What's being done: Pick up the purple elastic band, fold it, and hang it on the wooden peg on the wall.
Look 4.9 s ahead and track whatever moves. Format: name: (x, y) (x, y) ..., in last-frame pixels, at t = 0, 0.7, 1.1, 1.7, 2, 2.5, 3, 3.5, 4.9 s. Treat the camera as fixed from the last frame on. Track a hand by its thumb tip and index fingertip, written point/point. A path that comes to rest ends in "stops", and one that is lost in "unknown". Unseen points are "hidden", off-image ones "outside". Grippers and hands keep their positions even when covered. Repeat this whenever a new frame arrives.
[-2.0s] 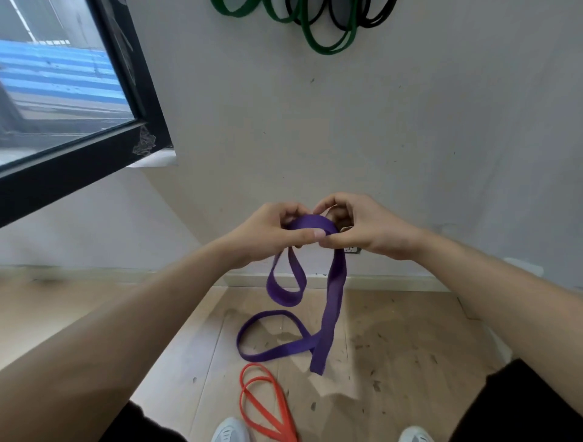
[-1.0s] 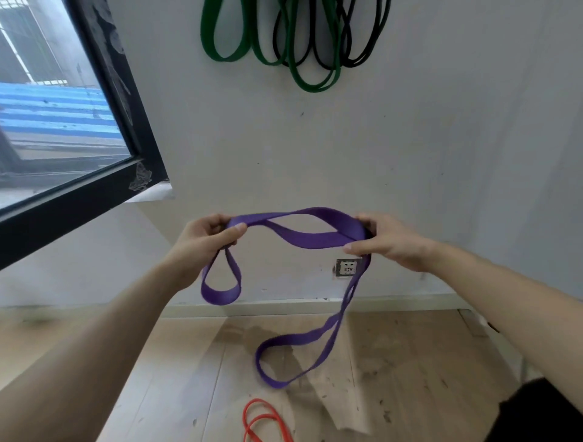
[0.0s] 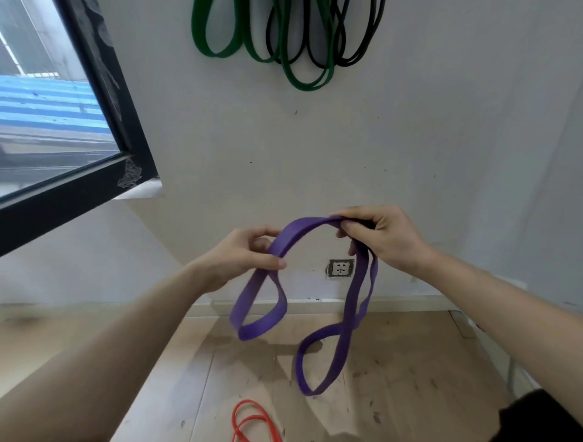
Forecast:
purple elastic band: (362, 255) (324, 261) (301, 264) (315, 234) (320, 203) (319, 241) (295, 206) (272, 206) (294, 230)
left hand: (283, 266)/(288, 241) (311, 233)/(311, 222) (295, 226)/(297, 217) (265, 204)/(266, 193) (274, 248)/(277, 231) (330, 260)/(321, 253) (306, 221)/(300, 220) (265, 199)/(264, 201) (302, 241)/(297, 236)
right hand: (347, 222)/(332, 213) (326, 280)/(314, 259) (322, 272)/(312, 256) (323, 268)/(322, 250) (339, 215)/(336, 195) (325, 260)/(317, 227) (307, 313)/(298, 287) (286, 287)/(291, 284) (312, 303)/(308, 288)

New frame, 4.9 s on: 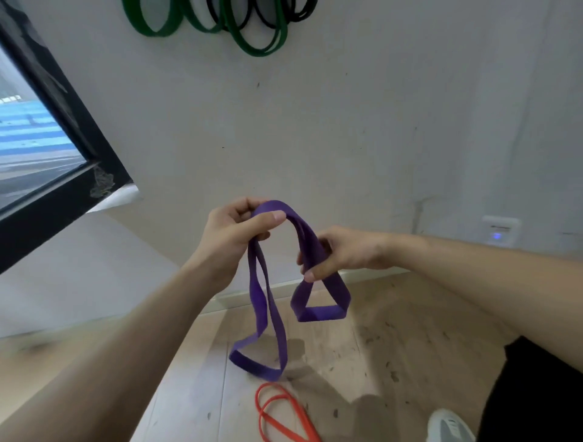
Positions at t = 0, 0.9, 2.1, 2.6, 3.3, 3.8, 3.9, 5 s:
purple elastic band: (273, 208) (260, 249) (220, 242) (218, 243) (254, 258) (300, 210) (304, 201) (294, 270)
left hand: (281, 216)/(277, 213) (286, 216)/(289, 218) (235, 204)/(240, 216) (235, 206)/(239, 218) (283, 233)/(284, 230) (312, 278)/(308, 262) (310, 279)/(305, 262) (307, 213)/(303, 194)
right hand: (305, 278)/(300, 264) (329, 278)/(320, 269) (354, 173)/(348, 180) (351, 217)/(354, 206) (283, 240)/(282, 228) (325, 136)/(322, 132) (334, 128)/(332, 125) (308, 218)/(302, 203)

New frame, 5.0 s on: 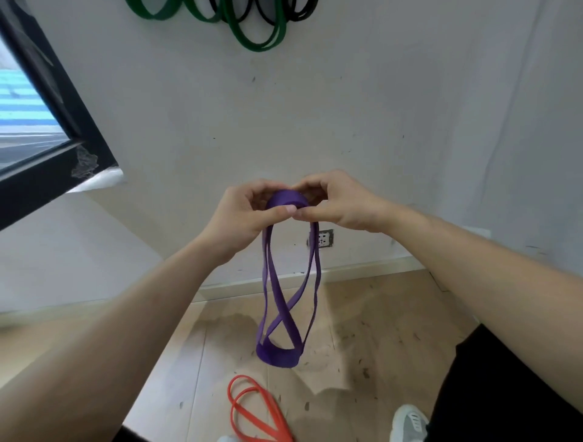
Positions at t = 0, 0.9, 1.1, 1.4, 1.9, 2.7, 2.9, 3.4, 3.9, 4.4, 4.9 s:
purple elastic band: (276, 264) (293, 241) (301, 238) (296, 227) (277, 216) (284, 211) (295, 196) (312, 190) (312, 131) outside outside
left hand: (293, 210)/(290, 191) (320, 257)/(310, 232) (329, 267)/(322, 249) (308, 245)/(304, 235) (295, 227)/(293, 217) (303, 248)/(295, 228) (312, 239)/(305, 217) (295, 209)/(285, 189) (294, 152)/(288, 137) outside outside
right hand: (293, 214)/(289, 200) (305, 165)/(295, 148) (318, 147)/(309, 131) (365, 123)/(357, 113) (345, 187)/(333, 161) (304, 191)/(299, 176) (322, 160)/(317, 149) (355, 202)/(349, 194) (333, 165)/(338, 120) outside outside

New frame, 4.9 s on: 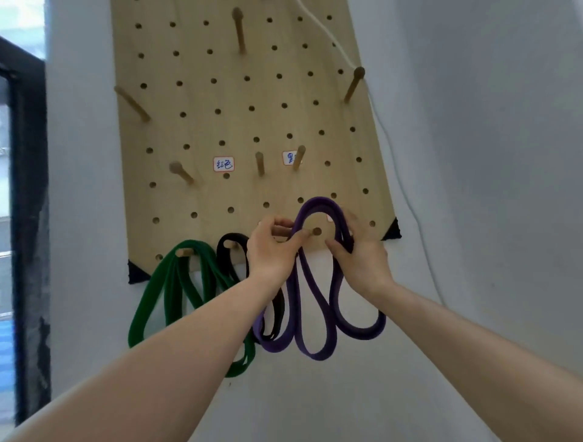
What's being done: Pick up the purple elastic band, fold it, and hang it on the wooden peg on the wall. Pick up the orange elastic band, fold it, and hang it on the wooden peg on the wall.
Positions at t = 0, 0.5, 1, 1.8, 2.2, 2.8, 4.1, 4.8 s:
purple elastic band: (320, 205) (313, 227) (306, 271) (289, 363) stops
left hand: (306, 227)/(293, 224) (301, 247)/(293, 242) (304, 286)/(297, 254) outside unknown
right hand: (329, 235)/(338, 203) (315, 258)/(320, 238) (325, 287)/(334, 262) outside unknown

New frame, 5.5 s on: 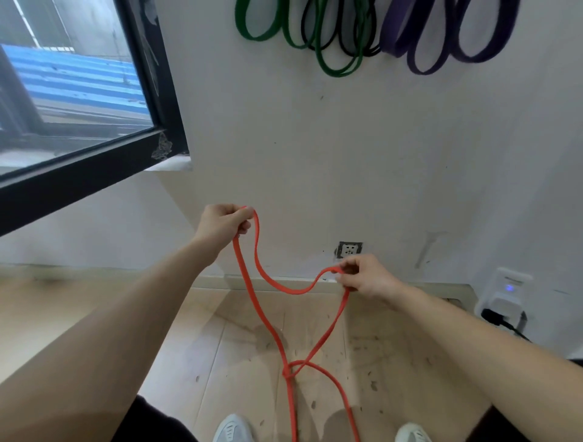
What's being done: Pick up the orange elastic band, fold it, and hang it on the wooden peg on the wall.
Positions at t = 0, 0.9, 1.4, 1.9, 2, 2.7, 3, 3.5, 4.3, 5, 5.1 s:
orange elastic band: (290, 355) (372, 277) (346, 290) (334, 285) (335, 285) (363, 265) (351, 263) (339, 246) (349, 249) (360, 257) (361, 258)
left hand: (251, 209)/(250, 221) (345, 204)/(359, 218) (332, 175)/(330, 176) (304, 194)/(300, 203) (303, 189)/(299, 200) (356, 212)/(369, 230) (350, 211)/(353, 219) (352, 202)/(352, 201) (376, 196)/(381, 195) (370, 210)/(377, 211) (362, 206)/(375, 204)
right hand: (338, 279)/(335, 276) (371, 186)/(376, 192) (356, 218)/(357, 219) (364, 205)/(362, 209) (368, 207)/(366, 214) (377, 166)/(371, 168) (393, 167)/(384, 164) (400, 171)/(397, 161) (392, 177)/(385, 169) (380, 195)/(375, 181) (382, 192)/(377, 174)

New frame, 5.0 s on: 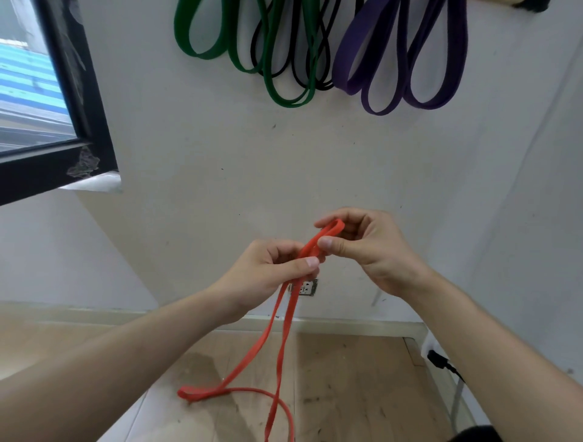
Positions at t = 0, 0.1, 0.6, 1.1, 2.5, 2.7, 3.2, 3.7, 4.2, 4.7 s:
orange elastic band: (284, 337) (288, 336) (290, 338) (284, 338) (273, 317) (285, 321) (276, 342) (272, 332) (266, 340) (274, 339)
left hand: (312, 260)/(321, 262) (305, 255)/(319, 252) (307, 250)/(306, 247) (313, 264)/(317, 250) (291, 244)/(304, 234) (310, 260)/(312, 256) (305, 295)/(297, 286) (287, 275)/(278, 272) (295, 278)/(294, 277) (298, 285)/(290, 280)
right hand: (323, 245)/(319, 227) (325, 242)/(322, 219) (334, 235)/(330, 220) (338, 234)/(344, 221) (362, 211)/(354, 214) (361, 214)/(354, 216) (364, 215)/(357, 214) (372, 227)/(365, 224) (300, 290)/(289, 242) (313, 253)/(310, 260)

